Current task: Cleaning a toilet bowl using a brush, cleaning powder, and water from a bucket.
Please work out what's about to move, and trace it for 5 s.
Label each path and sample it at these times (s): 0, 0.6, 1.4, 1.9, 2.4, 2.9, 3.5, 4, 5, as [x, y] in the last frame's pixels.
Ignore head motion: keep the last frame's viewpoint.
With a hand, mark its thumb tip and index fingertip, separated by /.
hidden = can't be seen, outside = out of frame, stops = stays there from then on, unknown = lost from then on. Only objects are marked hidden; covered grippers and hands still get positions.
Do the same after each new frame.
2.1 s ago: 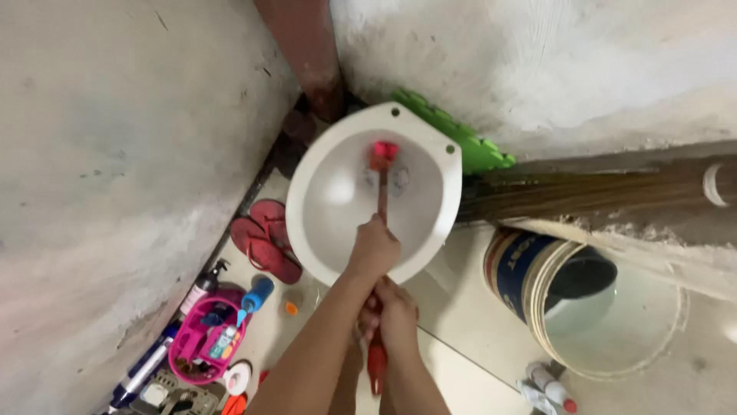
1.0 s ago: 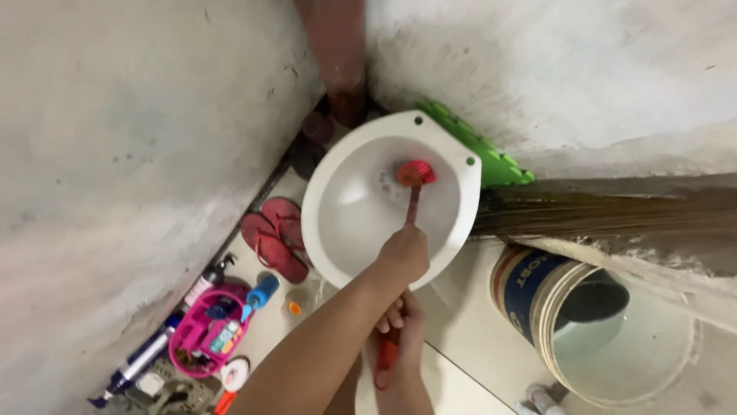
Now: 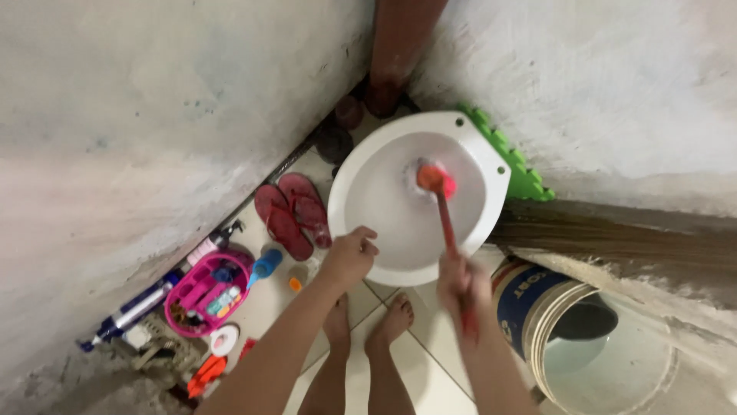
red toilet brush: [450, 244] [459, 236] [468, 251] [448, 271] [461, 272] [478, 281] [443, 260] [429, 253] [455, 267]
left hand: [367, 246]/[373, 237] [356, 250]/[363, 241] [356, 252]/[365, 238] [359, 247]/[367, 232] [354, 250]/[362, 233] [352, 249]/[358, 235] [350, 255]/[357, 241] stops
right hand: [458, 251]/[460, 258] [481, 254]/[473, 252] [484, 277]/[482, 270] [465, 297]/[454, 306] [477, 289]/[465, 283] [500, 295]/[481, 302] [441, 275]/[439, 290] [426, 265]/[417, 284] [470, 285]/[454, 292]

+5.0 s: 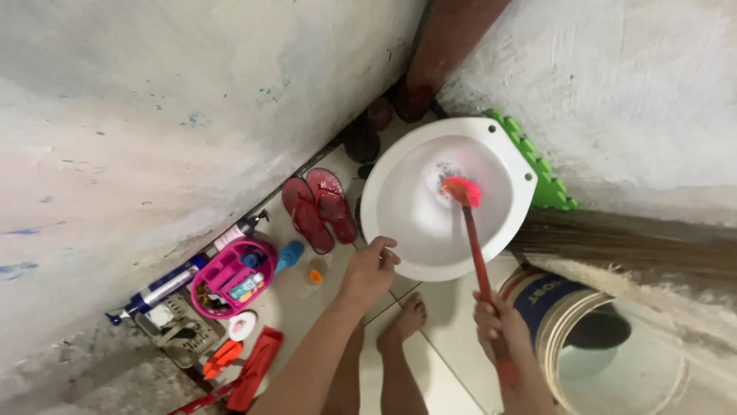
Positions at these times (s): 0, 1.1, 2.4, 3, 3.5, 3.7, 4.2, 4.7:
red toilet brush: [481, 274] [422, 293] [407, 302] [404, 314] [393, 323] [392, 323] [387, 326] [383, 323]
black plastic water dipper: [598, 327] [598, 327] [584, 346] [551, 300] [491, 280] [471, 277] [450, 262] [436, 189]
left hand: [387, 258]/[392, 246] [431, 296]/[423, 293] [412, 313]/[398, 287] [407, 325]/[402, 312] [399, 337]/[390, 316] [396, 339]/[387, 318] [390, 343]/[382, 319] [386, 333]/[381, 317]
right hand: [495, 293]/[479, 298] [575, 377]/[566, 371] [574, 370]/[561, 383] [562, 343]/[565, 350] [502, 307]/[518, 305] [486, 304]/[502, 300] [462, 295]/[478, 287] [448, 242]/[456, 229]

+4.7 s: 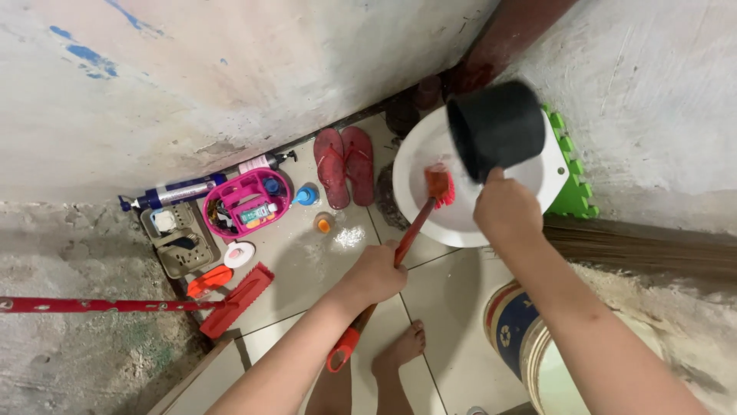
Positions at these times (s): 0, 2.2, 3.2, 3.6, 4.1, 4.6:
red toilet brush: [397, 257] [403, 244] [389, 239] stops
black plastic water dipper: [495, 130] [567, 313] [508, 147] [570, 146] [563, 137] [613, 207]
left hand: [400, 266]/[397, 253] [383, 277]/[387, 247] [385, 267]/[377, 245] [381, 267]/[378, 248] [384, 262]/[382, 243] [385, 271]/[383, 244]
right hand: [489, 194]/[500, 184] [565, 372]/[553, 377] [516, 174]/[525, 195] [575, 158]/[572, 182] [568, 151]/[566, 175] [622, 199]/[623, 219]

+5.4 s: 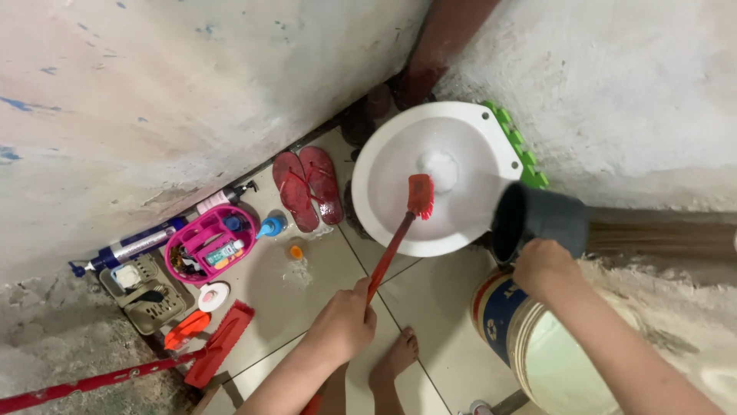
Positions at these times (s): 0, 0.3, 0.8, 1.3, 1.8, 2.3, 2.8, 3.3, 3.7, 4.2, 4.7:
red toilet brush: [374, 282] [381, 286] [388, 267] [382, 265] [380, 271] [367, 274] [356, 275] [362, 267] [368, 265] [370, 263] [369, 257]
black plastic water dipper: [539, 225] [551, 281] [555, 372] [543, 347] [539, 302] [470, 264] [456, 193] [466, 381] [435, 327] [432, 331] [549, 359]
left hand: [369, 310]/[365, 283] [374, 309]/[375, 283] [375, 300]/[373, 270] [371, 298]/[367, 270] [368, 297]/[370, 267] [363, 293]/[363, 269] [353, 290]/[356, 263] [356, 284]/[357, 261] [357, 282]/[360, 259] [361, 281]/[364, 258] [355, 277]/[358, 255]
right hand: [523, 261]/[538, 259] [551, 339]/[565, 333] [539, 394]/[550, 401] [542, 387]/[529, 394] [553, 372]/[548, 380] [480, 307]/[493, 313] [469, 237]/[474, 251] outside [429, 357]/[427, 365] [423, 364]/[422, 373] [523, 385]/[531, 392]

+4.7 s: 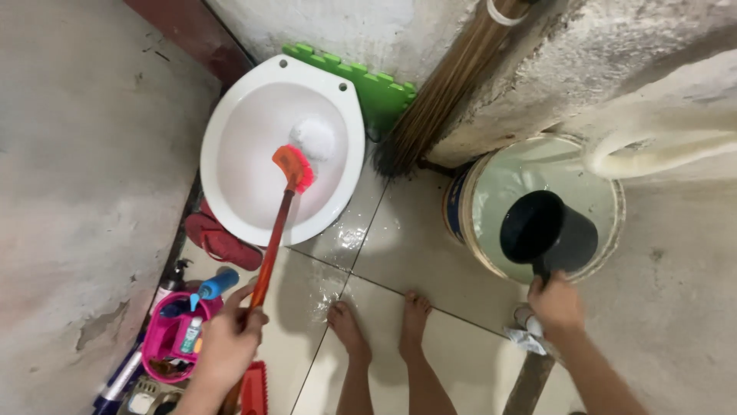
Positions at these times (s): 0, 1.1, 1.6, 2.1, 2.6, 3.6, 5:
red toilet brush: [264, 280] [270, 278] [232, 291] [222, 296] [233, 301] [234, 291] [275, 299]
black plastic water dipper: [547, 234] [508, 322] [323, 266] [369, 356] [326, 299] [297, 187] [514, 220]
left hand: [256, 310]/[253, 285] [265, 308]/[263, 282] [252, 308]/[248, 280] [250, 306]/[246, 279] [256, 307]/[253, 281] [259, 277]/[263, 261] [264, 314]/[274, 280]
right hand: [537, 278]/[552, 279] [520, 379]/[523, 372] [343, 310]/[344, 325] [383, 373]/[392, 370] [346, 341]/[345, 358] [338, 290]/[336, 269] [550, 284]/[550, 280]

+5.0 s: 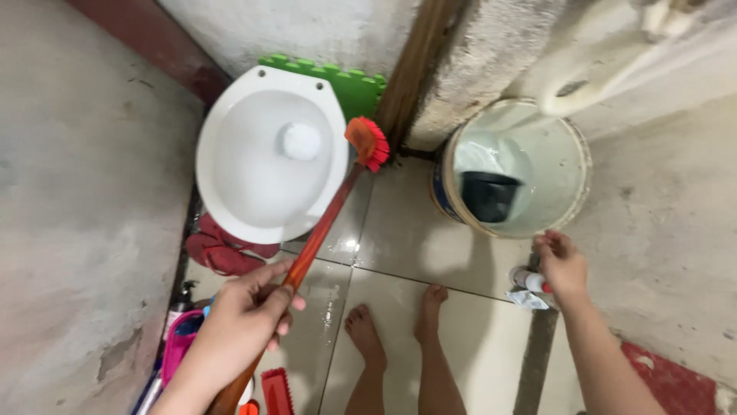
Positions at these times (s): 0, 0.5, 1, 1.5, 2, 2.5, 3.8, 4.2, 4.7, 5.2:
red toilet brush: [302, 265] [408, 274] [396, 254] [398, 249] [411, 180] [422, 146] [385, 144] stops
white bottle with red cap: [530, 280] [530, 280] [521, 285] [528, 283] [479, 255] [450, 201] [380, 207] [348, 225] [275, 183] [223, 164]
left hand: [291, 290]/[295, 263] [374, 315]/[371, 295] [372, 295]/[365, 279] [386, 266]/[383, 257] [407, 159]/[415, 161] [420, 137]/[430, 137] [401, 222]/[364, 189] [376, 240]/[324, 204] [316, 218]/[228, 154] [277, 210]/[171, 128]
right hand: [544, 241]/[544, 238] [564, 332]/[563, 330] [527, 298]/[540, 289] [541, 297]/[550, 283] [497, 280]/[503, 255] [465, 220]/[465, 198] [384, 199]/[388, 166] [358, 234]/[349, 173] [232, 196]/[286, 112] [146, 211]/[96, 42]

